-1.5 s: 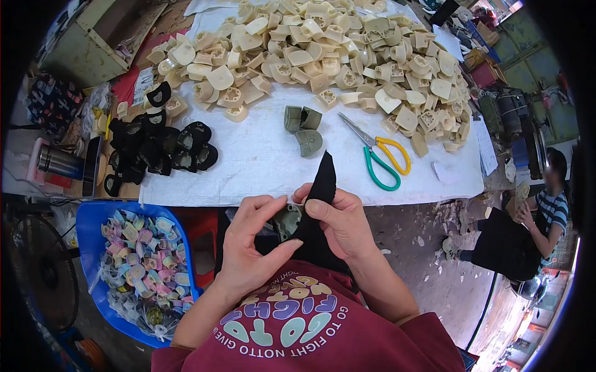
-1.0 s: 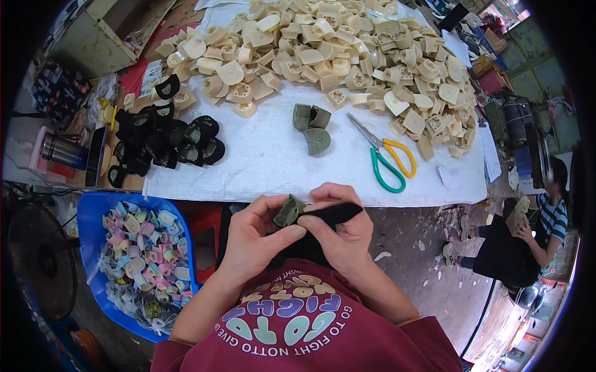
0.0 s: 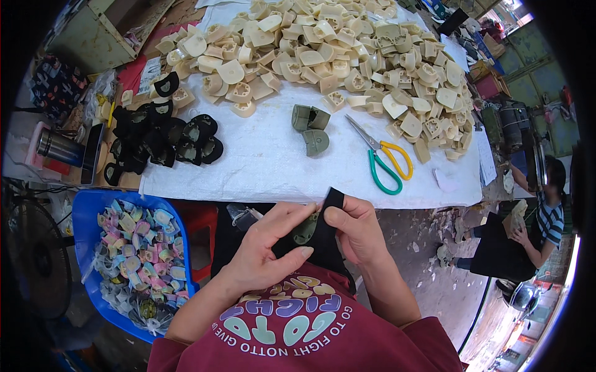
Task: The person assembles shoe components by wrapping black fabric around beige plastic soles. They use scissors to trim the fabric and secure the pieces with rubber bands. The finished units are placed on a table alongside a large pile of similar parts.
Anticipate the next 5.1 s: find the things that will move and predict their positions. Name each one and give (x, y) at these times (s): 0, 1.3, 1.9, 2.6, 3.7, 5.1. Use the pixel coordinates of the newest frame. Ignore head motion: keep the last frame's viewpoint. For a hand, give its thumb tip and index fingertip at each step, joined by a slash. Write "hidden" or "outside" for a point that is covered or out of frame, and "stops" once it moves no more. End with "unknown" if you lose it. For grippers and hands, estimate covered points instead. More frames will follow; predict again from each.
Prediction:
olive green plastic heel block: (305, 228) (292, 221) (286, 221) (303, 245) (294, 232) (289, 222)
black fabric strip: (328, 209) (283, 211) (289, 215) (304, 244) (296, 228) (289, 219)
scissors with green and yellow handles: (379, 151) (379, 151) (352, 247) (347, 264) (377, 140) (377, 140)
left hand: (306, 252)/(316, 208) (281, 223)/(292, 208) (288, 216)/(295, 213) (307, 248)/(316, 246) (302, 244)/(305, 208) (274, 235)/(277, 203)
right hand: (328, 207)/(321, 208) (388, 177)/(400, 151) (357, 280)/(351, 229) (348, 292)/(345, 258) (306, 241)/(311, 234) (294, 221)/(290, 204)

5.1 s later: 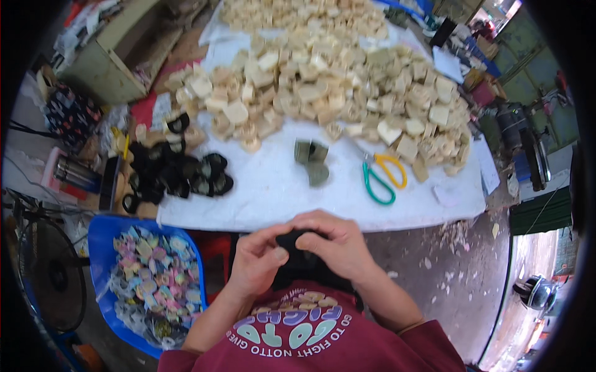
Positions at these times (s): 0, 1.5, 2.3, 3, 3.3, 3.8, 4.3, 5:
olive green plastic heel block: (294, 244) (255, 175) (247, 190) (252, 178) (251, 186) (253, 202) (239, 193) (246, 191)
black fabric strip: (294, 242) (255, 174) (247, 190) (243, 181) (255, 199) (256, 216) (236, 184) (247, 195)
left hand: (281, 256)/(283, 228) (269, 185)/(258, 159) (256, 204)/(217, 141) (271, 205)/(234, 147) (213, 202)/(233, 138) (230, 205)/(235, 147) (221, 203)/(214, 148) (223, 176)/(248, 162)
right hand: (298, 243)/(294, 228) (250, 162)/(239, 153) (253, 171)/(237, 154) (266, 161)/(255, 147) (247, 212)/(238, 154) (252, 243)/(234, 181) (247, 225)/(230, 174) (250, 189)/(248, 169)

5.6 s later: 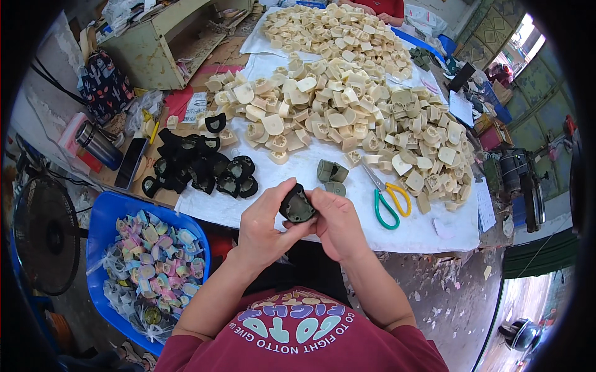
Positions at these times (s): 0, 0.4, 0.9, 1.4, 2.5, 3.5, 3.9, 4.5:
olive green plastic heel block: (297, 206) (296, 215) (286, 207) (286, 211) (205, 141) (209, 144) stops
black fabric strip: (291, 200) (287, 215) (281, 206) (286, 211) (206, 144) stops
left hand: (307, 221)/(294, 182) (307, 230)/(300, 193) (299, 224)/(288, 188) (299, 222)/(287, 190) (216, 148)/(192, 130) (247, 271)/(243, 264) (253, 270)/(249, 265) (282, 261)/(285, 263)
right hand: (316, 192)/(298, 195) (303, 194)/(295, 209) (297, 208)/(293, 214) (289, 204)/(291, 216) (301, 221)/(295, 217) (265, 273)/(270, 266) (277, 269)/(282, 265) (292, 260)/(290, 263)

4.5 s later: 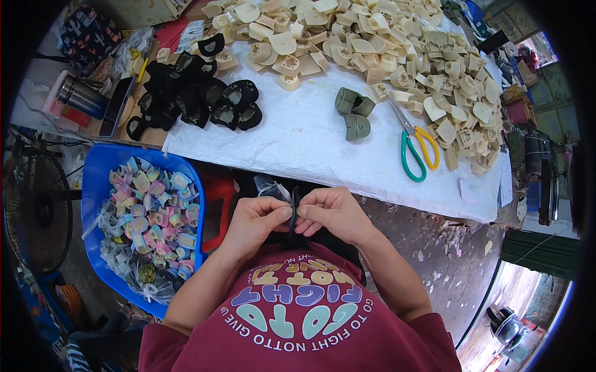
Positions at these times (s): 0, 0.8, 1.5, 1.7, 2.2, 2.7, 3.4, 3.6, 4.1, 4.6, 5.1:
olive green plastic heel block: (358, 126) (358, 126) (358, 126) (358, 126) (358, 126) (331, 128) (289, 159) (293, 161) (295, 164) stops
black fabric strip: (294, 210) (295, 198) (309, 210) (361, 218) (413, 201) (397, 191) (330, 178) (311, 186) (309, 182) (307, 183) (314, 189)
left hand: (289, 210)/(292, 211) (288, 213)/(289, 211) (272, 204)/(274, 209) (260, 206)/(260, 210) (345, 159)/(345, 139) (331, 129)/(338, 111) (284, 163)/(287, 136) (287, 166)/(288, 135) (278, 158)/(292, 132) (280, 157)/(288, 133) (302, 172)/(284, 125)
right hand: (301, 209)/(298, 212) (298, 210)/(298, 211) (329, 211)/(323, 206) (408, 216)/(393, 198) (432, 189)/(428, 161) (401, 186)/(399, 177) (338, 182)/(334, 173) (331, 186)/(327, 178) (323, 183)/(329, 142) (323, 181)/(327, 143) (326, 177)/(335, 142)

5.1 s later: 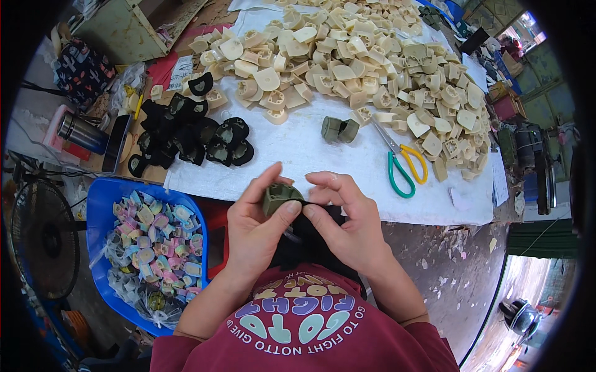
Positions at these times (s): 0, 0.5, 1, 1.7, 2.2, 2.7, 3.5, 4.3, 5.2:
scissors with green and yellow handles: (398, 154) (398, 154) (398, 154) (398, 154) (398, 154) (398, 154) (398, 154) (402, 162) (363, 264)
olive green plastic heel block: (282, 200) (298, 207) (312, 215) (314, 215) (307, 215) (312, 219) (313, 224) (309, 216) (324, 244)
black fabric strip: (304, 219) (338, 205) (348, 190) (348, 185) (340, 195) (340, 204) (319, 218) (310, 212) (326, 243)
left hand: (292, 205)/(272, 162) (310, 225)/(271, 170) (317, 235)/(296, 176) (316, 235)/(313, 191) (317, 239)/(313, 193) (323, 244)/(296, 171) (320, 237)/(323, 199) (308, 214)/(315, 210) (330, 246)/(338, 243)
right hand: (314, 208)/(319, 176) (327, 217)/(314, 194) (336, 207)/(327, 198) (337, 203)/(328, 192) (327, 207)/(325, 193) (330, 203)/(327, 189) (316, 232)/(321, 222) (407, 187)/(410, 158) (366, 294)/(364, 261)

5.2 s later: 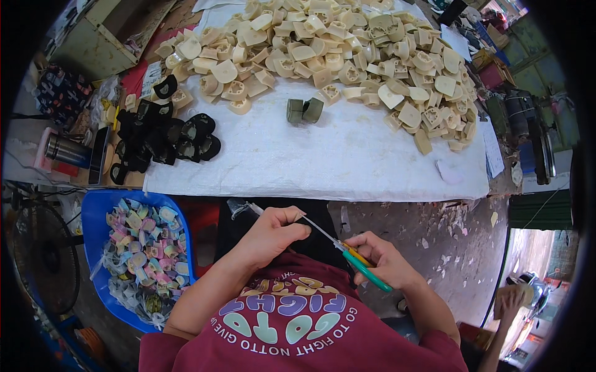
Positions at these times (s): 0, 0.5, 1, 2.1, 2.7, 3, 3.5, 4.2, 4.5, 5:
scissors with green and yellow handles: (345, 249) (371, 153) (371, 138) stops
olive green plastic heel block: (298, 231) (290, 213) (280, 210) (275, 193) (280, 197) (280, 179) (266, 162) (255, 169) (254, 172) (244, 163)
black fabric strip: (301, 230) (293, 208) (282, 201) (276, 190) (280, 196) (280, 179) (266, 162) (255, 169) (254, 172) (235, 168)
left hand: (306, 232)/(314, 229) (302, 234)/(306, 201) (287, 226)/(284, 187) (274, 210)/(268, 183) (268, 207)/(274, 177) (261, 183)/(267, 157) (278, 179)/(256, 135) (270, 185)/(238, 129) (266, 196)/(216, 131) (256, 193)/(228, 136)
right hand: (349, 281)/(346, 245) (374, 178)/(387, 154) (288, 226)/(294, 218) (286, 212)/(295, 205) (285, 203)/(270, 177) (272, 188)/(268, 148) (278, 139)/(255, 138) (256, 136)/(249, 138) (264, 131)/(246, 130) (250, 159)/(241, 138)

